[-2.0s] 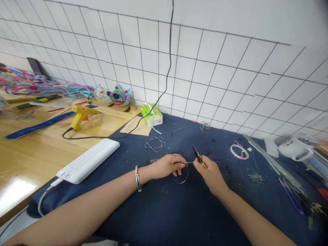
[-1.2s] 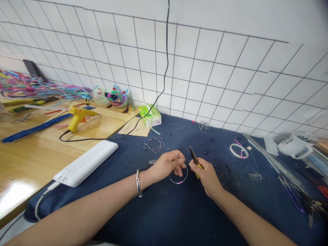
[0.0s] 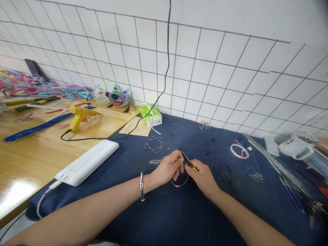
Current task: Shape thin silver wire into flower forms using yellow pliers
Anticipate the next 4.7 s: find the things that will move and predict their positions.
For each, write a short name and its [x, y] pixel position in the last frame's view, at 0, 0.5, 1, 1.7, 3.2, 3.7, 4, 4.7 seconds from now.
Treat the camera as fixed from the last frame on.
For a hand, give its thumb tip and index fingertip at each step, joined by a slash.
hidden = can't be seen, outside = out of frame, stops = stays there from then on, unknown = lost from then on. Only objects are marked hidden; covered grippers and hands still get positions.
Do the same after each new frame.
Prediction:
silver wire loop with pink bead: [179, 176] [177, 174] [178, 172] [171, 164] [172, 167] [172, 165] [174, 167] [175, 167]
left hand: [184, 158]/[183, 163] [184, 159]/[185, 164] [184, 157]/[186, 161] [173, 149]/[177, 151] [172, 153]/[177, 156] [176, 152]/[180, 153] [180, 152]/[179, 159] [180, 152]/[178, 159]
right hand: [188, 167]/[186, 170] [188, 167]/[185, 168] [188, 165]/[185, 166] [192, 167]/[193, 159] [190, 169]/[191, 162] [190, 168]/[194, 162] stops

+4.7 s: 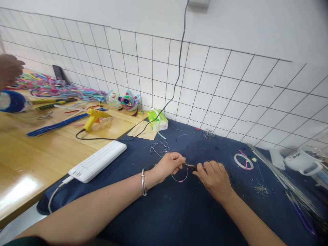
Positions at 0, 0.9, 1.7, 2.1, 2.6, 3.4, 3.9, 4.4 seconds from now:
silver wire loop with pink bead: [180, 172] [180, 172] [178, 169] [180, 166] [178, 164] [182, 168] [178, 165] [180, 171]
left hand: [186, 158]/[183, 164] [185, 159]/[184, 164] [184, 158]/[186, 161] [186, 158]/[185, 162] [184, 158]/[185, 162] [185, 157]/[185, 160] [184, 154]/[183, 157] [187, 159]/[186, 162]
right hand: [197, 173]/[199, 166] [195, 173]/[201, 172] [195, 171]/[197, 181] [196, 172]/[201, 177] [196, 171]/[198, 180] [198, 172]/[201, 169] [198, 173]/[200, 169] [200, 174]/[201, 166]

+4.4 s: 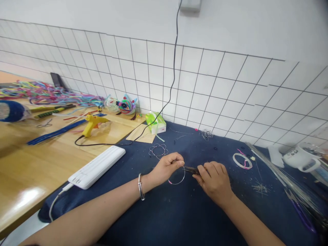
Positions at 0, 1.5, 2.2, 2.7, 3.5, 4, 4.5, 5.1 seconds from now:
yellow-handled pliers: [196, 171] [196, 170] [187, 161] [186, 144] [189, 145] [189, 148] stops
silver wire loop with pink bead: [177, 174] [177, 170] [174, 162] [178, 150] [180, 151] [173, 147] [172, 144] [173, 142]
left hand: [184, 162]/[183, 165] [182, 160]/[182, 163] [178, 152]/[178, 155] [172, 146]/[172, 148] [176, 146]/[176, 149] [175, 147]/[174, 149] [170, 148]/[173, 150] [171, 148]/[174, 149]
right hand: [197, 176]/[198, 168] [195, 175]/[197, 171] [182, 166]/[183, 165] [182, 147]/[183, 149] [185, 147]/[186, 150] [185, 148]/[185, 148] [186, 150]/[186, 145] [187, 149]/[188, 145]

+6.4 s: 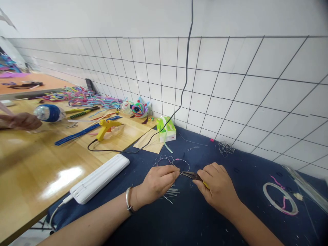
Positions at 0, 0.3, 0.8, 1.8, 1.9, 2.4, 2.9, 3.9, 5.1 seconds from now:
yellow-handled pliers: [197, 177] [197, 177] [197, 176] [196, 177] [196, 178] [197, 175] [204, 193] [240, 234] [221, 228]
silver wire loop with pink bead: [180, 167] [181, 167] [177, 172] [179, 169] [180, 168] [179, 170] [190, 198] [221, 242] [204, 209]
left hand: [174, 178]/[179, 177] [174, 177]/[179, 176] [175, 173]/[179, 173] [175, 176]/[179, 175] [175, 177]/[179, 175] [174, 171]/[174, 174] [185, 193]/[188, 193] [206, 243]/[206, 239] [202, 215]/[199, 215]
right hand: [197, 180]/[200, 179] [197, 180]/[199, 179] [197, 178]/[200, 177] [197, 179]/[199, 175] [197, 180]/[198, 175] [197, 178]/[199, 175] [199, 196]/[196, 194] [234, 237]/[226, 236] [220, 234]/[222, 220]

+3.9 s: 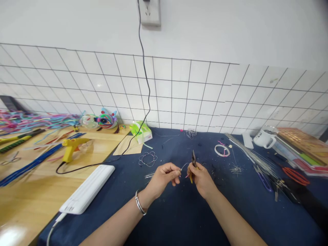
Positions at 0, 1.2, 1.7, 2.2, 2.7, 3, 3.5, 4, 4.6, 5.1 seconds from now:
yellow-handled pliers: [194, 164] [188, 168] [186, 169] [186, 170] [185, 170] [185, 170] [186, 170] [189, 165] [185, 169] [185, 170]
silver wire loop with pink bead: [187, 170] [178, 163] [176, 165] [177, 166] [177, 168] [178, 170] [177, 170] [169, 159] stops
left hand: [179, 172]/[180, 173] [177, 165]/[176, 167] [177, 167]/[175, 170] [177, 167]/[175, 170] [177, 168]/[175, 172] [177, 169]/[175, 173] [176, 170]/[174, 174] [168, 166]/[171, 165] [169, 170]/[174, 168] [171, 167]/[174, 168]
right hand: [191, 165]/[190, 169] [187, 170]/[188, 165] [186, 171]/[186, 166] [186, 172]/[185, 167] [186, 172]/[186, 167] [186, 172]/[185, 168] [186, 173]/[185, 168] [190, 168]/[190, 165] [187, 171]/[187, 166] [187, 172]/[187, 168]

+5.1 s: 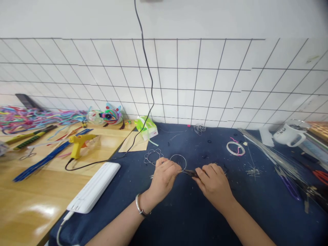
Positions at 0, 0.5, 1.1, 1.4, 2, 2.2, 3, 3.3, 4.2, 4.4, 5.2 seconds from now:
silver wire loop with pink bead: [178, 163] [180, 166] [179, 168] [179, 170] [179, 171] [180, 173] [180, 172] [181, 173] [183, 174] stops
right hand: [198, 177]/[197, 171] [197, 178]/[197, 172] [196, 179]/[196, 174] [195, 179]/[195, 175] [196, 179]/[196, 173] [196, 180]/[196, 173] [196, 179]/[196, 173] [196, 179]/[196, 174] [194, 178]/[194, 176] [193, 179]/[193, 175] [194, 178]/[195, 178]

